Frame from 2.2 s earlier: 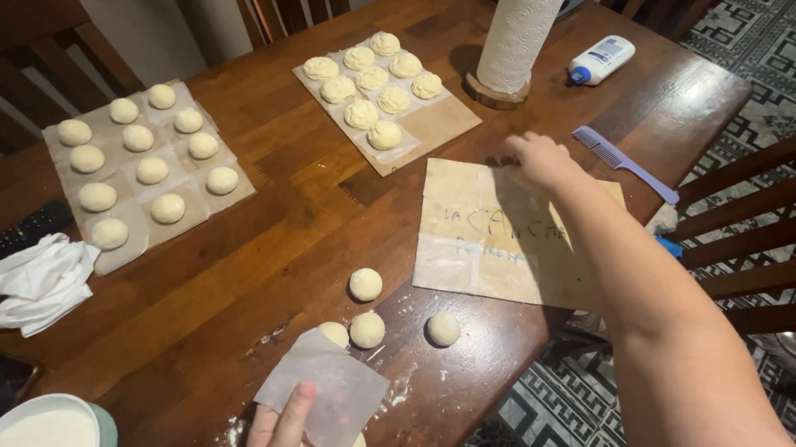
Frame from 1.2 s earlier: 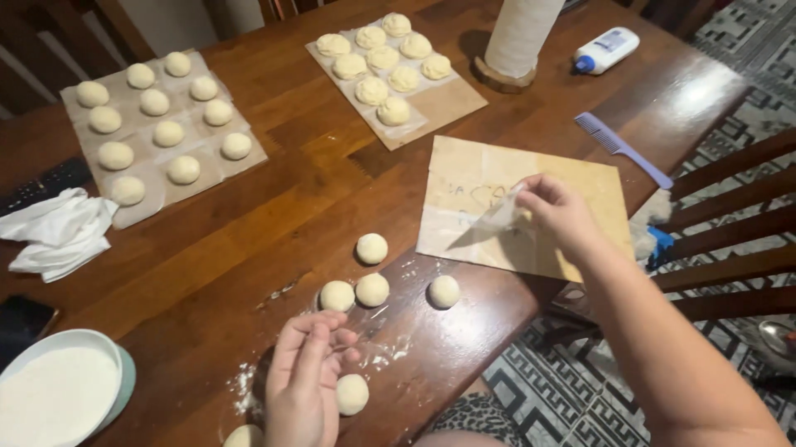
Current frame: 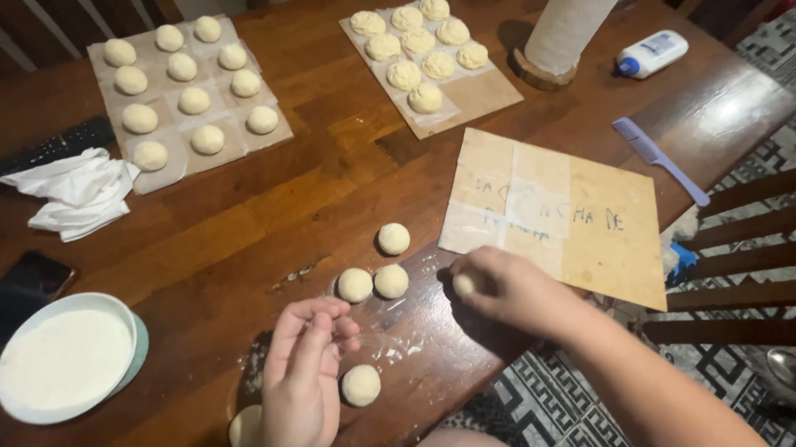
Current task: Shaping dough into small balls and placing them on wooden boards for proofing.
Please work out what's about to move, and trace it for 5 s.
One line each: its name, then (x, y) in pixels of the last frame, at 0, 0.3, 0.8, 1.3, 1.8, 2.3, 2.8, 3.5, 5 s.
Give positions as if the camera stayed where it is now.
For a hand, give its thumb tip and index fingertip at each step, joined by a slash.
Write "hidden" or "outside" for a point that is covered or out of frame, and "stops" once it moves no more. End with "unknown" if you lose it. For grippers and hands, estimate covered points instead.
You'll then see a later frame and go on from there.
smooth dough ball: (466, 284) (501, 153) (498, 152) stops
smooth dough ball: (393, 238) (393, 238) (393, 238) (400, 234) (485, 186) (489, 191) stops
smooth dough ball: (391, 281) (391, 281) (391, 281) (391, 281) (391, 281) (394, 281) (478, 232) (475, 238) (475, 238)
smooth dough ball: (356, 284) (356, 284) (356, 284) (356, 284) (356, 284) (356, 284) (356, 284) (368, 298) (552, 249)
smooth dough ball: (361, 385) (361, 385) (361, 385) (361, 385) (361, 385) (361, 385) (361, 385) (361, 385) (526, 229)
left hand: (321, 321)/(331, 313) (322, 325)/(333, 320) (297, 316)/(312, 311) (277, 323)/(294, 318) (275, 318)/(293, 308) (275, 317)/(292, 309) (278, 322)/(295, 316) (268, 328)/(284, 320) (254, 330)/(263, 317)
right hand: (464, 294)/(454, 272) (498, 169)/(494, 149) (444, 190)/(444, 150) (398, 242)/(395, 223) (479, 197)/(485, 168) (391, 305)/(384, 267) (470, 245)/(474, 218) (370, 310)/(360, 285) (515, 244)/(514, 222)

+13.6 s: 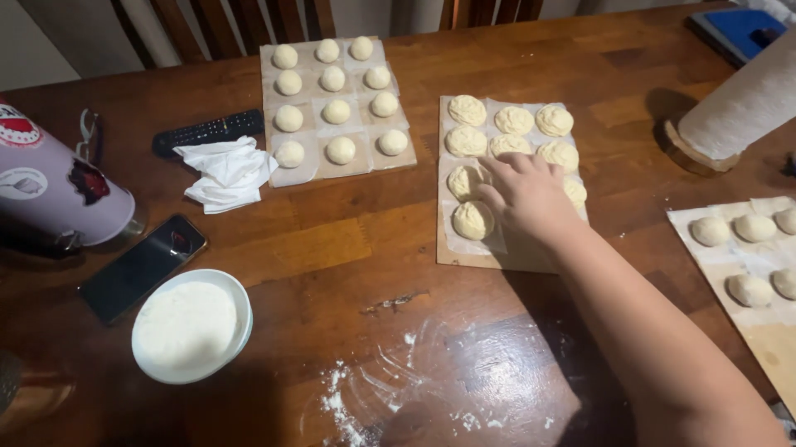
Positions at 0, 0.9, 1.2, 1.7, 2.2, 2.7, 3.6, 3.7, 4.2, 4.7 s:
rough dough lump: (468, 181) (486, 199) (412, 403) outside (442, 378) (457, 363) stops
translucent paper square: (463, 186) (472, 195) (390, 406) outside outside outside outside outside outside outside
right hand: (480, 190)/(480, 160) (482, 220)/(487, 193) (419, 441)/(423, 408) outside (446, 404)/(453, 377) outside outside outside outside outside

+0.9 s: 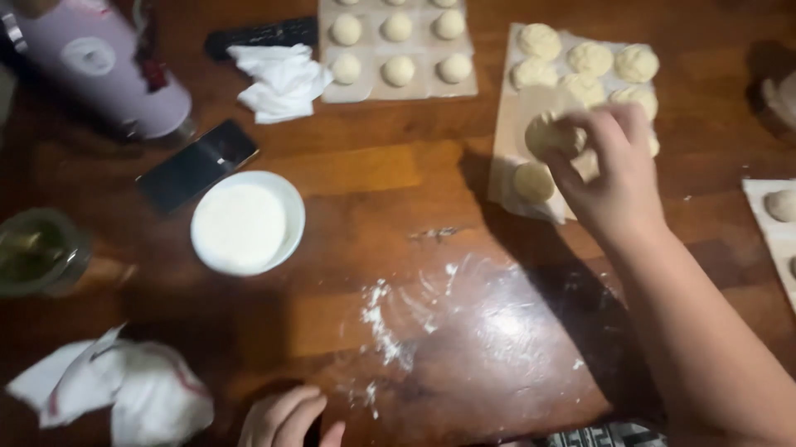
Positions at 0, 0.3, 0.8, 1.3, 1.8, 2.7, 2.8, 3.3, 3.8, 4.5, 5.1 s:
rough dough lump: (553, 137) (453, 324) (423, 375) (479, 310) (496, 298) (496, 298) (496, 298) (496, 298) (496, 298) (471, 286) (399, 303)
translucent paper square: (545, 127) (438, 320) (385, 386) (346, 392) (306, 409) (263, 410) (265, 411) (257, 408) (263, 405) (278, 399) (278, 399)
left hand: (336, 411)/(323, 396) (390, 393)/(358, 323) (366, 363)/(365, 381) (310, 371)/(315, 388) (257, 402)/(271, 410) outside outside outside outside outside outside/(264, 444)
right hand: (550, 156)/(563, 125) (463, 355)/(472, 325) (421, 432)/(425, 365) (487, 330)/(495, 307) (399, 429)/(393, 392) outside/(300, 397) (321, 446)/(320, 376) outside/(288, 379) outside/(286, 401) (462, 310)/(470, 281) (393, 341)/(403, 309)

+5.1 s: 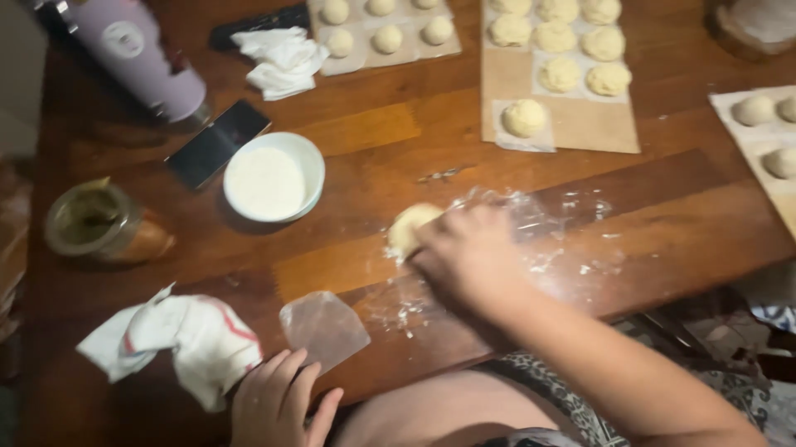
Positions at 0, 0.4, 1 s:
rough dough lump: (417, 231) (498, 268) (496, 270)
left hand: (336, 384)/(315, 365) (347, 378)/(320, 346) (499, 279)/(492, 248)
right hand: (416, 263)/(421, 235) (489, 297)/(500, 271) (522, 262)/(499, 263)

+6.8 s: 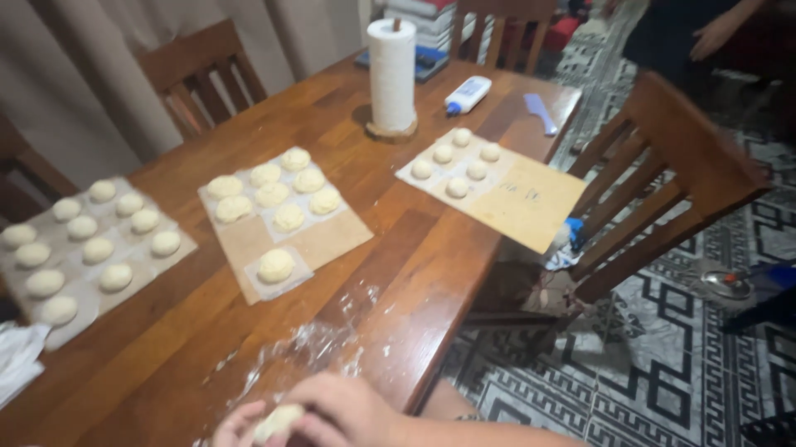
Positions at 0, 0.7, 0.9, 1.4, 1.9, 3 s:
rough dough lump: (280, 425) (244, 444) (253, 440) outside outside outside
left hand: (277, 438)/(260, 405) (257, 432)/(258, 414) (252, 435)/(259, 405) (248, 433)/(265, 409) (244, 433)/(272, 440) outside/(221, 443)
right hand: (299, 421)/(287, 401) outside/(258, 434) outside/(260, 431) outside/(255, 446) outside/(275, 428) (298, 421)/(305, 422)

